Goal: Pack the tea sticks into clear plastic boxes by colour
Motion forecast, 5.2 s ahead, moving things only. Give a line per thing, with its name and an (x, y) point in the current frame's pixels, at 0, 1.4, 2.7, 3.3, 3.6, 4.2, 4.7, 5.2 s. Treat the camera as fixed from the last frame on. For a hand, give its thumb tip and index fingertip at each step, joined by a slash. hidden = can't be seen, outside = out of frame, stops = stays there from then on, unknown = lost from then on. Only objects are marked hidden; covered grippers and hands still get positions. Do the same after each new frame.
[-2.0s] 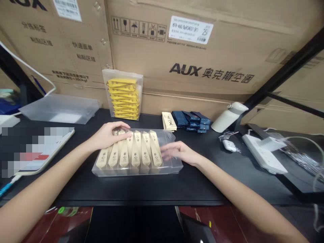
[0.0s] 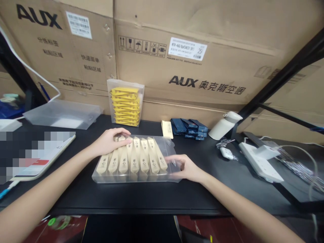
clear plastic box of beige tea sticks: (136, 159) (134, 158) (131, 151) (134, 154) (137, 154) (153, 138) (162, 143) (174, 141)
beige tea stick packet: (170, 164) (161, 158) (155, 145) (159, 149) (160, 151) hidden hidden hidden
beige tea stick packet: (167, 130) (167, 130) (181, 149) (167, 147) (162, 144) hidden hidden hidden
left hand: (132, 140)/(130, 136) (129, 139)/(129, 134) (125, 135)/(123, 131) (128, 137)/(126, 133) (130, 137)/(128, 133) (139, 151)/(129, 120) (151, 152)/(159, 130) (176, 154)/(170, 131)
right hand: (169, 177)/(162, 159) (170, 146)/(165, 140) (184, 143)/(176, 149) (170, 142)/(164, 144) (165, 149)/(164, 150) (168, 115)/(166, 120) (196, 129)/(193, 131) (196, 129)/(195, 119)

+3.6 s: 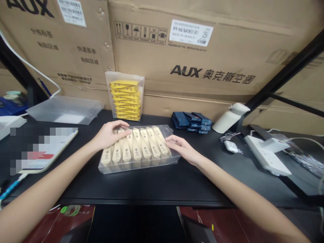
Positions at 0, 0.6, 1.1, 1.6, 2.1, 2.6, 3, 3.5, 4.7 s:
clear plastic box of beige tea sticks: (139, 148) (153, 132) (162, 136) (175, 134) (174, 131) (178, 132) (176, 134) (177, 134) (174, 136)
left hand: (132, 131)/(129, 128) (140, 145)/(129, 114) (151, 145)/(158, 122) (177, 147)/(170, 123) (170, 123)/(185, 102) (171, 127)/(186, 111) (168, 129)/(181, 108) (169, 127)/(185, 115) (172, 124)/(185, 115)
right hand: (166, 143)/(166, 144) (168, 106)/(167, 112) (198, 121)/(196, 123) (199, 120)/(198, 110) (189, 130)/(183, 117) (188, 127)/(200, 108) (192, 127)/(195, 128) (193, 127)/(191, 111) (187, 122)/(190, 117)

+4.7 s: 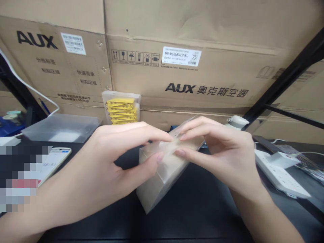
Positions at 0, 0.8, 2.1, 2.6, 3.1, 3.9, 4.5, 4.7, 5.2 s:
left hand: (160, 155)/(174, 144) (163, 150)/(164, 139) (167, 157)/(174, 135) (171, 170)/(179, 140) (160, 184)/(178, 148) (146, 191)/(187, 143) (144, 192)/(190, 148) (139, 188)/(194, 145) (141, 196)/(194, 148)
right hand: (177, 151)/(180, 146) (177, 148)/(176, 149) (181, 153)/(176, 156) (194, 164)/(185, 166) (190, 136)/(192, 123) (191, 146)/(189, 127) (188, 146)/(186, 141) (187, 148)/(185, 145) (195, 149)/(194, 145)

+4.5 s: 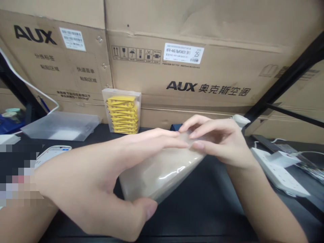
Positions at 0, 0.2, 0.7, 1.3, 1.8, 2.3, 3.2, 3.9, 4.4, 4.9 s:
clear plastic box of beige tea sticks: (161, 169) (161, 170) (166, 172) (163, 173) (163, 174) (163, 170) hidden hidden (153, 118) (152, 116)
left hand: (146, 191)/(194, 147) (141, 187)/(198, 144) (143, 195)/(198, 147) (138, 192)/(203, 149) (147, 198)/(194, 148) (150, 178)/(178, 133) (124, 200)/(131, 177) (128, 198)/(133, 180) (125, 199)/(132, 179) (111, 180)/(119, 164)
right hand: (190, 145)/(190, 140) (190, 146)/(189, 144) (199, 148)/(197, 144) (195, 155)/(194, 147) (202, 159)/(198, 162) (200, 176)/(177, 133) unknown

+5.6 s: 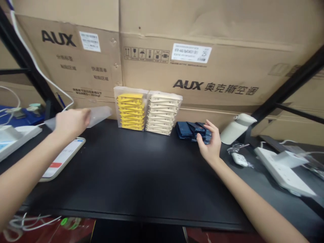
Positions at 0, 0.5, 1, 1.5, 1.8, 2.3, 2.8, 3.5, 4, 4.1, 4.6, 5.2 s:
clear plastic box with white label: (89, 117) (139, 167) (150, 164) (148, 152) (142, 152) (142, 151) (137, 147) (143, 143) (145, 146) (146, 148) (151, 160) (153, 166)
dark blue tea stick packet: hidden hidden hidden hidden hidden (186, 127) (185, 125) (189, 142) (168, 151) (167, 154) (148, 165) (129, 161)
left hand: (96, 119)/(100, 119) (173, 189)/(177, 176) (133, 150)/(135, 144) (132, 140)/(131, 133) (130, 139)/(129, 133) (129, 137)/(129, 132) (127, 134)/(126, 129) (125, 131)/(124, 125) (130, 133)/(128, 128) (131, 134)/(129, 129) (136, 139)/(135, 132) (138, 141)/(139, 136)
right hand: (198, 135)/(203, 126) (183, 146)/(182, 146) (178, 150)/(177, 146) (181, 145)/(177, 149) (184, 135)/(183, 130) (183, 124)/(183, 126) (186, 122)/(185, 123) (186, 139)/(188, 136) (181, 153)/(174, 147) (181, 154)/(173, 149) (159, 162)/(152, 160) (128, 154)/(127, 138)

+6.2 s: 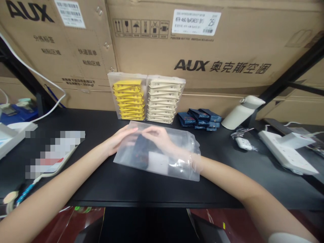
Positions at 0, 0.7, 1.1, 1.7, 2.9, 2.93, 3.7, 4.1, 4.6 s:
clear plastic box with white label: (157, 151) (157, 149) (159, 149) (152, 148) (136, 126) (137, 127) (136, 126) (137, 127) (140, 128)
dark blue tea stick packet: (141, 149) (146, 149) (133, 140) (121, 139) (108, 128) (108, 128) (109, 128) (110, 129) (113, 130)
dark blue tea stick packet: (186, 118) (186, 118) (186, 118) (186, 118) (187, 126) (188, 127) (184, 129) stops
left hand: (141, 129)/(140, 128) (139, 128)/(140, 129) (139, 130)/(143, 133) (132, 130)/(135, 129) (117, 118)/(120, 116) (117, 119)/(120, 116) (119, 118)/(121, 117) (119, 119)/(122, 120) (122, 119)/(124, 120)
right hand: (142, 135)/(141, 134) (144, 137)/(145, 135) (145, 134)/(146, 129) (146, 143)/(142, 125) (194, 119)/(195, 114) (192, 119)/(193, 115) (189, 120)/(189, 118) (188, 122)/(189, 119) (181, 132)/(186, 128)

